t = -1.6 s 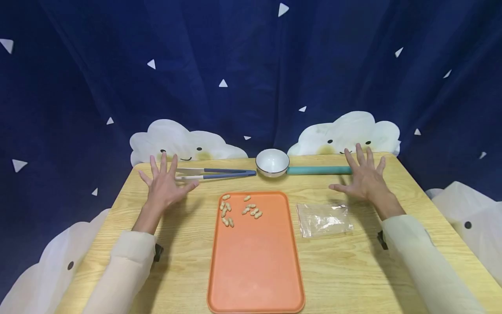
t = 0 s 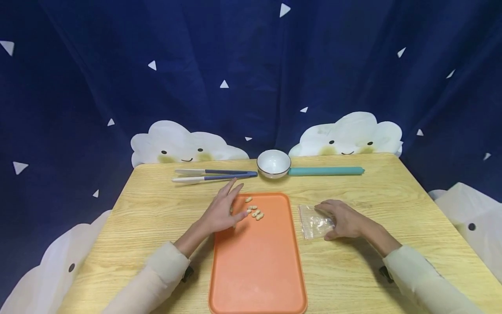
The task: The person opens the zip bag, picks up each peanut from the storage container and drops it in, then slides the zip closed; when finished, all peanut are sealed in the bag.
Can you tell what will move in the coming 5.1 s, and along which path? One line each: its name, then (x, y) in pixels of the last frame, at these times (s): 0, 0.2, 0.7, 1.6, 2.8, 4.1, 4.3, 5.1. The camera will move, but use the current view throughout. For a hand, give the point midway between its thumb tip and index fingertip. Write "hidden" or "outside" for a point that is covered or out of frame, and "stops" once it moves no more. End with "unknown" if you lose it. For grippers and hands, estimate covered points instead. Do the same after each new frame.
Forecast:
left hand: (247, 197) (255, 198) (279, 209) (300, 213) (306, 215) (303, 211) (302, 208) (304, 212)
right hand: (322, 222) (322, 221) (317, 219) (314, 220) (308, 219) (314, 213) stops

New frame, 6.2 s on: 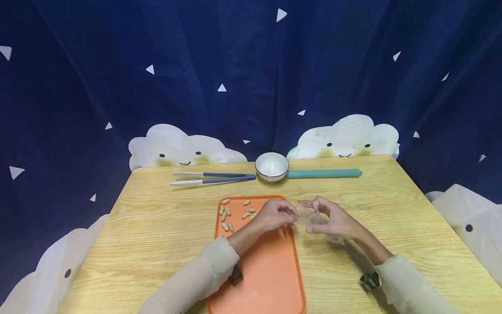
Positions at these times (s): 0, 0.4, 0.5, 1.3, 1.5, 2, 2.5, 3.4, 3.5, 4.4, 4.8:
peanut in shell: (252, 210) (252, 210) (252, 210) (252, 210) (252, 210) (252, 210) (254, 210) (262, 200) (268, 201) hidden hidden
left hand: (300, 217) (299, 216) (299, 216) (276, 206) (260, 204) (251, 207) (254, 212) (265, 201) (271, 201) (293, 210) (257, 203)
right hand: (315, 221) (309, 216) (306, 211) (303, 216) stops

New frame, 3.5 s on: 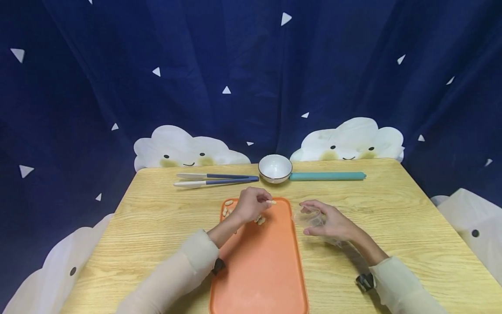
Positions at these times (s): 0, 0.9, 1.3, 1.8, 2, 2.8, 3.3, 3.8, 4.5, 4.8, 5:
peanut in shell: (229, 203) (229, 203) (230, 203) (230, 202) (231, 202) (232, 203) (253, 201) (282, 207) hidden hidden hidden
left hand: (274, 203) (296, 213) (260, 205) (236, 201) (234, 202) (237, 202) (257, 201) (286, 206) (296, 210) (277, 204) (263, 200)

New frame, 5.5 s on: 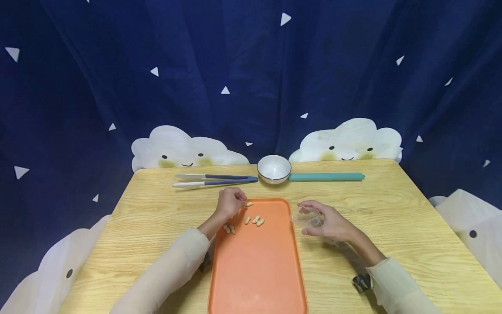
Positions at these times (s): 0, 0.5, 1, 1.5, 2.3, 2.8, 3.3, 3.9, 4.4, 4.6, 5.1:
peanut in shell: (249, 204) (249, 204) (251, 203) (266, 204) (299, 213) hidden hidden hidden hidden hidden hidden
peanut in shell: (247, 221) (247, 221) (247, 221) (247, 221) (247, 221) (247, 221) (247, 221) (248, 219) (249, 217) (250, 214) (263, 204)
left hand: (248, 201) (251, 205) (252, 205) (266, 205) (299, 212) (283, 207) (257, 209) (250, 219) (250, 217) (251, 213) (266, 204)

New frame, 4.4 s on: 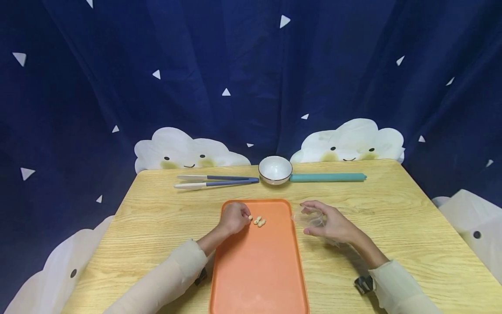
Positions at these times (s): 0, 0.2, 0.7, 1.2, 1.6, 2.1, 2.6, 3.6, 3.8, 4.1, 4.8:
peanut in shell: (250, 218) (251, 214) (264, 204) (293, 209) (301, 212) hidden hidden hidden hidden hidden hidden
peanut in shell: (257, 220) (257, 220) (257, 220) (257, 220) (257, 220) (257, 220) (257, 220) (257, 217) (257, 213) (262, 210) (295, 210)
left hand: (252, 218) (252, 214) (267, 205) (294, 208) (302, 213) (276, 209) (260, 216) (258, 216) (258, 213) (263, 210) (295, 209)

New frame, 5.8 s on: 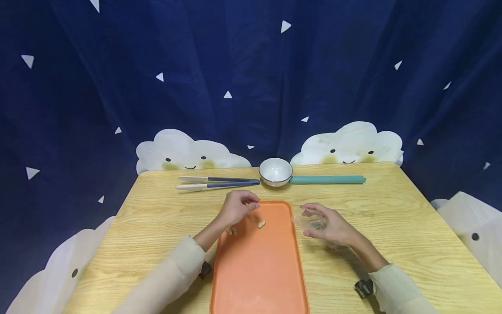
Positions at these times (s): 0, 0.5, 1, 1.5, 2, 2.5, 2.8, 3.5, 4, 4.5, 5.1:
peanut in shell: (232, 216) (232, 216) (233, 217) (235, 215) (244, 208) (270, 207) (284, 211) hidden hidden hidden hidden
left hand: (262, 203) (238, 206) (236, 214) (240, 216) (249, 209) (273, 208) (286, 210) (292, 213) (267, 212) (237, 206) (230, 212)

